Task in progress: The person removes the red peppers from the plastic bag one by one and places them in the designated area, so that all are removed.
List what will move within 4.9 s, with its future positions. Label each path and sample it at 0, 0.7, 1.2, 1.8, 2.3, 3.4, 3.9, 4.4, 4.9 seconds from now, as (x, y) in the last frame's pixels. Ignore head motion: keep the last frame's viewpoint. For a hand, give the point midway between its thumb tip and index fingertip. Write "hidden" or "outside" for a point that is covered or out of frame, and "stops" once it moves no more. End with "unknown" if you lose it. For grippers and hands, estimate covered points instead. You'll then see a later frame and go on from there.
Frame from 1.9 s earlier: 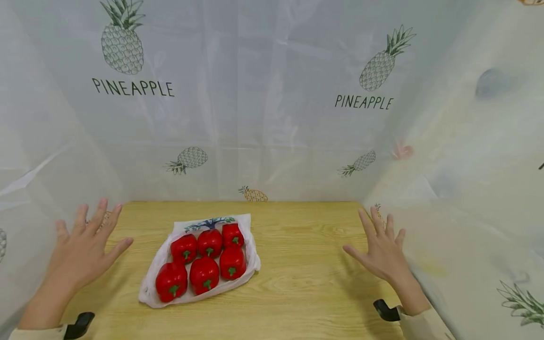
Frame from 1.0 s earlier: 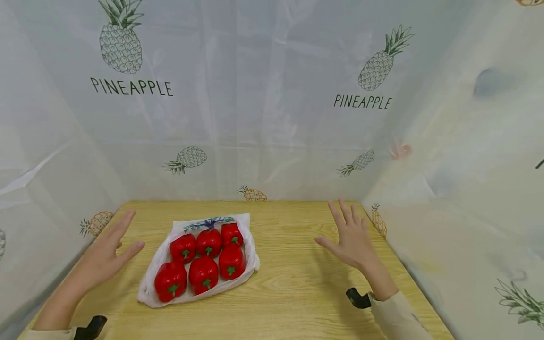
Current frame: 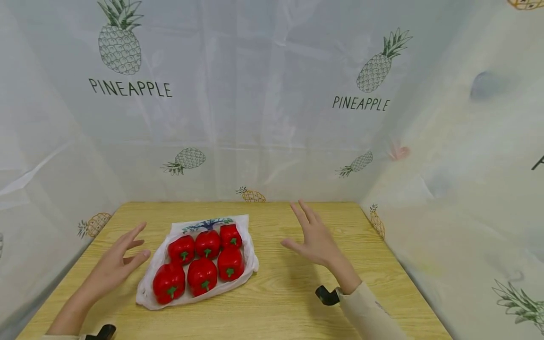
left hand: (144, 240) (152, 247) (155, 252) (158, 256) stops
right hand: (287, 224) (263, 231) (247, 240) (236, 249) (228, 255) (224, 268) stops

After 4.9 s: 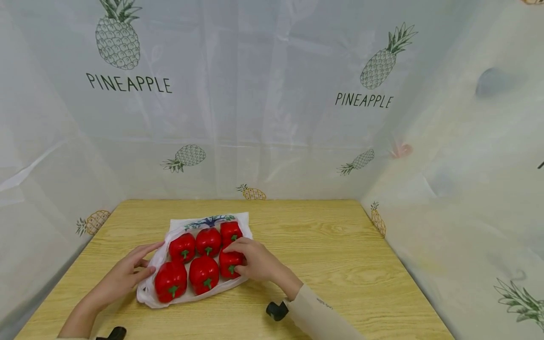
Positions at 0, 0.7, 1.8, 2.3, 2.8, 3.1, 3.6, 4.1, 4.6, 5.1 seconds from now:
red bell pepper: (232, 263) (244, 250) (284, 229) (288, 228) (288, 228) (287, 229) (285, 230) stops
right hand: (228, 265) (243, 252) (284, 231) (288, 229) (288, 228) (286, 230) stops

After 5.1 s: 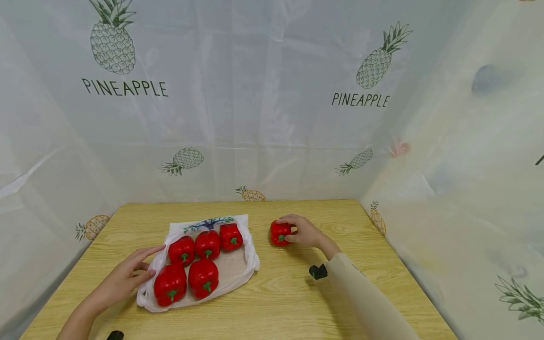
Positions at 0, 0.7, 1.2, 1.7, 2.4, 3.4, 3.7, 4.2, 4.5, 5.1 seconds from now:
right hand: (281, 233) (285, 230) (277, 227) (258, 229) (236, 242) (220, 253) (218, 255) (215, 258) (208, 265) (201, 277)

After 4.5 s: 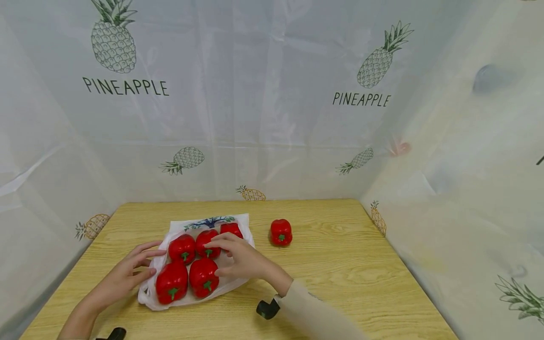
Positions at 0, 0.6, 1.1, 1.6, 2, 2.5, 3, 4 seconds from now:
red bell pepper: (204, 277) (204, 277) (203, 279) (203, 278) (203, 278) (203, 277) (211, 268) (242, 250)
right hand: (208, 264) (202, 276) (200, 281) (198, 282) (198, 281) (198, 279) (207, 272) (240, 251)

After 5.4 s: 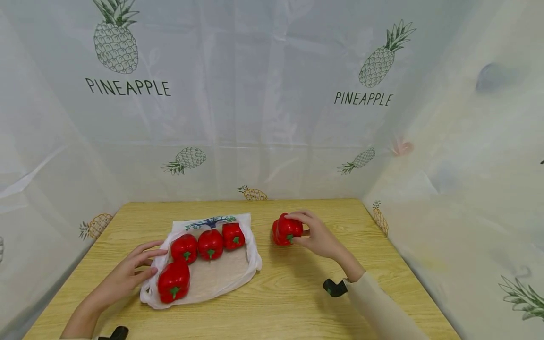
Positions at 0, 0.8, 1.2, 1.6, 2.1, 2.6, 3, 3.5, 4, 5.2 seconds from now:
red bell pepper: (290, 230) (306, 227) (309, 229) (310, 230) stops
right hand: (289, 232) (307, 230) (310, 230) (312, 231) stops

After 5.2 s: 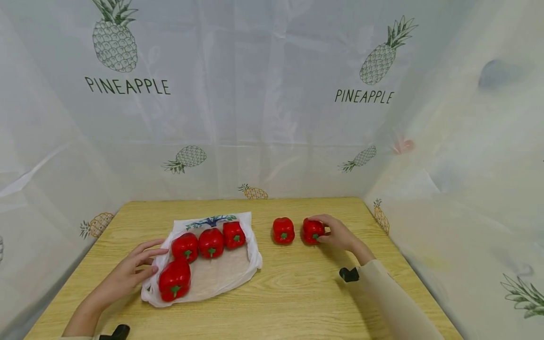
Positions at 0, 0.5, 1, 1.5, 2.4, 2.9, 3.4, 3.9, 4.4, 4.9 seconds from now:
right hand: (316, 231) (322, 225) (310, 218) (294, 219) (252, 230) (226, 245) (209, 255) (201, 263) (189, 271) (179, 279)

